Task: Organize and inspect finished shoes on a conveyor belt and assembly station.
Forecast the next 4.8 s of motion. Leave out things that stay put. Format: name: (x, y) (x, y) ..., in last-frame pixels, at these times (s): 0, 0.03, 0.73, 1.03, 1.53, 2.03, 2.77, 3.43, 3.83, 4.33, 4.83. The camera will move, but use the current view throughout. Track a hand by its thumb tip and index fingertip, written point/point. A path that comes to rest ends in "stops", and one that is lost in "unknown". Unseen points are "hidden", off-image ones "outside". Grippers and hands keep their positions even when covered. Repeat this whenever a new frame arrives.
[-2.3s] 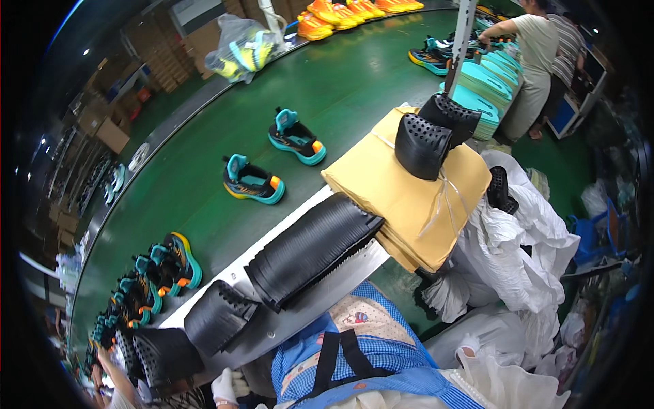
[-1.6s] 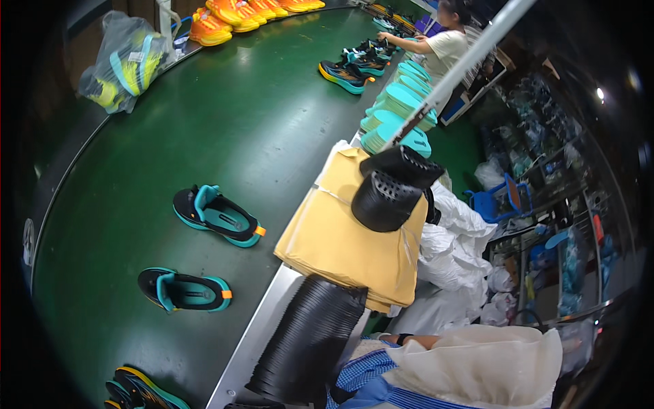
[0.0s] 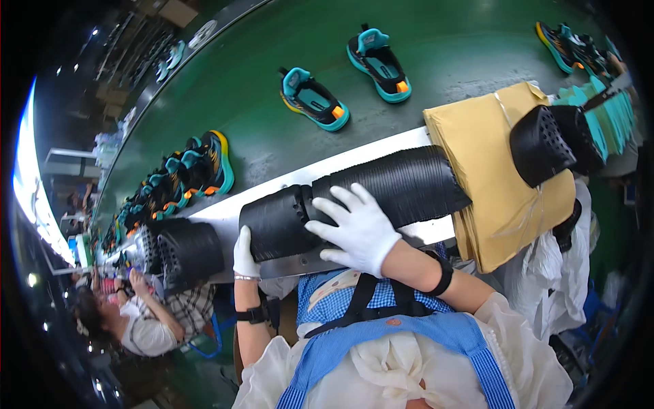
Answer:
black and teal sneaker: (314, 100) (314, 100) (314, 100) (314, 100) (314, 100) (314, 100) (314, 100) (267, 115) (257, 122) (254, 126) (250, 128)
black perforated shoe insert: hidden hidden hidden (262, 229) (225, 227) (296, 230) (472, 170) (478, 178) (477, 188) (473, 197) (473, 197)
left hand: (244, 228)/(258, 225) (243, 228)/(257, 225) (249, 228)/(263, 226) (253, 225)/(263, 224) (217, 237)/(221, 234) (280, 259)/(287, 247) (314, 205)/(314, 182) (308, 131)/(297, 109) (290, 132)/(283, 124) (283, 135)/(282, 131) (277, 134)/(277, 131)
right hand: (327, 253)/(315, 226) (326, 252)/(313, 226) (317, 237)/(320, 220) (322, 242)/(319, 209) (319, 237)/(307, 207) (301, 273)/(307, 208) (458, 206)/(470, 192) (472, 209)/(482, 186) (471, 216)/(481, 190) (468, 220)/(479, 194) (470, 215)/(486, 191)

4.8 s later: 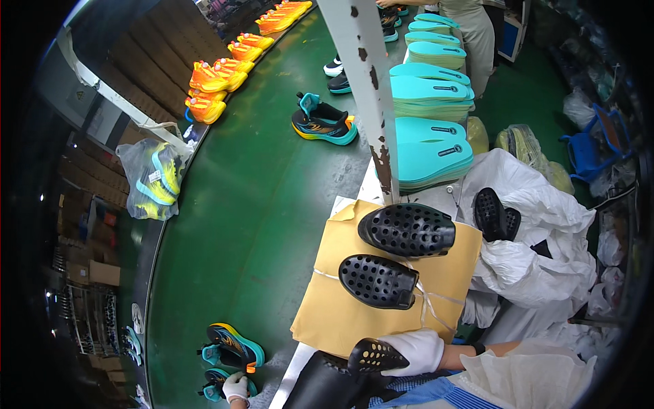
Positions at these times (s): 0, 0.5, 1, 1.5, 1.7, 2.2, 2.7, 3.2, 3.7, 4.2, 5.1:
black and teal sneaker: (225, 388) (226, 387) (224, 386) (228, 392) (226, 389) (231, 377) (233, 369) (233, 370) (234, 371) (235, 373) (227, 388)
black perforated shoe insert: (375, 357) (375, 351) (387, 334) (377, 331) (378, 329) (377, 329) (377, 331) (378, 330) (378, 329) (384, 330) outside
left hand: (244, 378)/(242, 375) (245, 378)/(244, 375) (251, 376)/(246, 372) (241, 393)/(230, 388) (240, 385)/(228, 379) (252, 371)/(243, 363) (246, 357)/(242, 354) (250, 361)/(244, 355) (252, 362)/(247, 356) (254, 362)/(247, 355) outside
right hand: (383, 368)/(382, 341) (381, 367)/(380, 338) (390, 351)/(391, 322) (382, 352)/(388, 322) (382, 349)/(389, 318) (380, 348)/(388, 317) (380, 349)/(386, 320) (381, 349)/(387, 319) (380, 349)/(387, 317) (383, 350)/(390, 318) outside

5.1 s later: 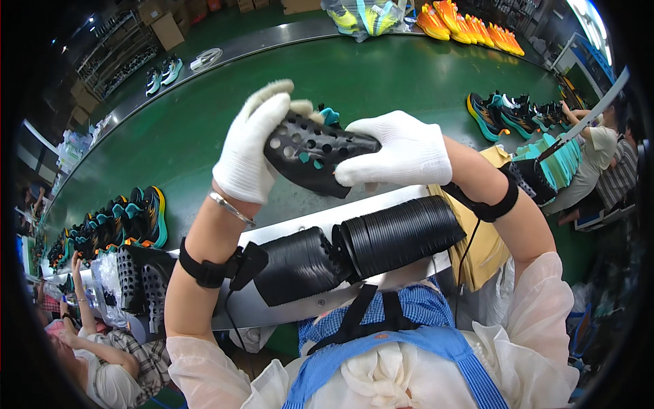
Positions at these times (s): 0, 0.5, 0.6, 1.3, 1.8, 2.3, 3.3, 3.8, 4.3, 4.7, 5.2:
black and teal sneaker: (296, 159) (294, 158) (297, 159) (285, 164) (277, 171) (268, 170) (254, 168) (241, 175) (249, 171) (236, 181) (236, 181)
left hand: (277, 94)/(293, 87) (297, 140)/(296, 152) (307, 175)/(302, 172) (311, 197)/(306, 192) (301, 201)/(297, 197) (291, 202)/(289, 199) (278, 191)/(272, 183) (261, 197)/(251, 195) (270, 192)/(258, 190) (292, 219)/(291, 208) (322, 264)/(322, 252)
right hand: (344, 179)/(348, 159) (324, 165)/(347, 167) (326, 164)/(345, 164) (286, 170)/(284, 163) (286, 181)/(282, 175) (279, 178)/(276, 171) (311, 184)/(311, 173) (453, 207)/(453, 206) (462, 209)/(466, 206) (379, 249)/(380, 241) (348, 257)/(346, 238)

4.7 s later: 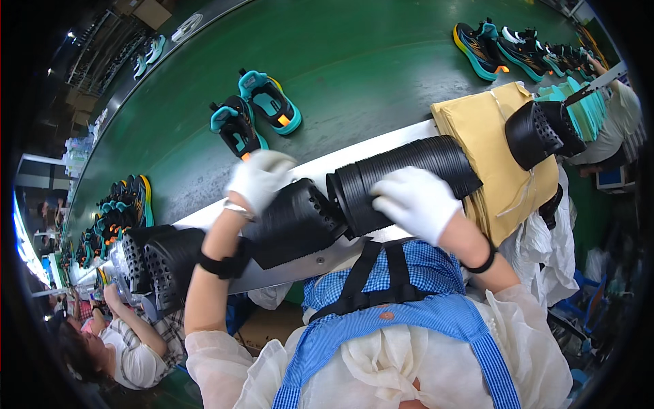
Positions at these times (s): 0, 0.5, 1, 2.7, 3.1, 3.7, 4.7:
black and teal sneaker: (237, 128) (237, 128) (237, 128) (237, 128) (237, 128) (237, 128) (211, 151)
black and teal sneaker: (270, 102) (270, 102) (270, 102) (278, 104) (277, 108) (274, 111) (259, 123)
black perforated shoe insert: hidden (336, 204) (332, 179) (286, 109) hidden hidden hidden
left hand: (289, 171)/(288, 160) (325, 217)/(326, 204) (328, 169)/(326, 176) (305, 131)/(302, 126) (318, 136)/(312, 132) (314, 139)/(308, 138) (220, 179)/(213, 169)
right hand: (384, 202)/(385, 191) (352, 210)/(347, 188) (356, 205)/(352, 182) (286, 110)/(318, 106) (282, 112)/(291, 107) (278, 113)/(280, 108) (273, 154)/(273, 143)

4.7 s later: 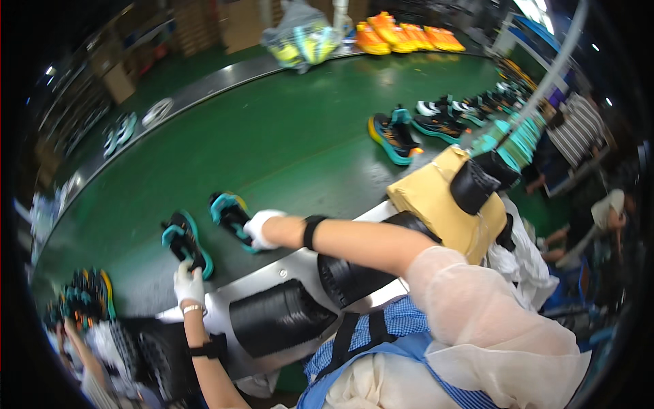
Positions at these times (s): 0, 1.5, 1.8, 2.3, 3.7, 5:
black and teal sneaker: (235, 220) (190, 235) stops
black and teal sneaker: (393, 137) (393, 137) (393, 137) (376, 148) (301, 174) (301, 174)
black and teal sneaker: (439, 126) (432, 129) (418, 131) (398, 135) (340, 154) (340, 154)
black perforated shoe insert: hidden hidden hidden (247, 329) (284, 284) (312, 194)
left hand: (199, 272)/(191, 263) (236, 282)/(239, 279) (237, 286)/(243, 280) (239, 333)/(239, 327) (202, 300)/(201, 287) (293, 240)/(287, 217)
right hand: (252, 248)/(250, 238) (440, 132)/(451, 129) (419, 122)/(425, 119) (384, 130)/(391, 136) (247, 336)/(227, 323) (332, 205)/(344, 204)

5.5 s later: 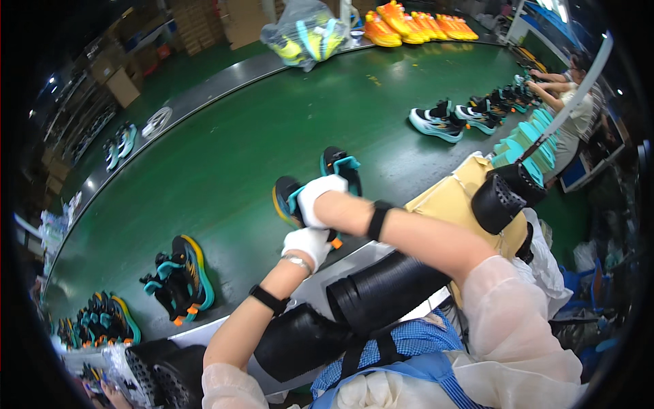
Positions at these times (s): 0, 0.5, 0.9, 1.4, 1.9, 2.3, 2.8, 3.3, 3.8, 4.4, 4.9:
black and teal sneaker: (297, 208) (279, 218) (276, 223) (263, 221) (227, 237) (217, 236) (206, 239) stops
black and teal sneaker: (341, 171) (341, 171) (341, 171) (341, 171) (341, 171) (341, 171) (341, 171) (302, 207) (290, 219) stops
left hand: (325, 243)/(322, 236) (314, 258)/(309, 254) (311, 258)/(307, 247) (286, 256)/(278, 246) (252, 281)/(241, 263) (241, 270)/(226, 264) (265, 253)/(256, 231) (315, 243)/(299, 240) (318, 291)/(312, 296) (327, 298)/(327, 302) (329, 293)/(329, 300)
right hand: (306, 215)/(313, 208) (290, 229)/(287, 222) (279, 229)/(272, 221) (293, 233)/(288, 225) (451, 253)/(454, 251) (449, 263)/(452, 265) (449, 263)/(453, 265) (457, 258)/(459, 258) (354, 332)/(342, 318) (352, 323)/(342, 313) (349, 319)/(342, 308)

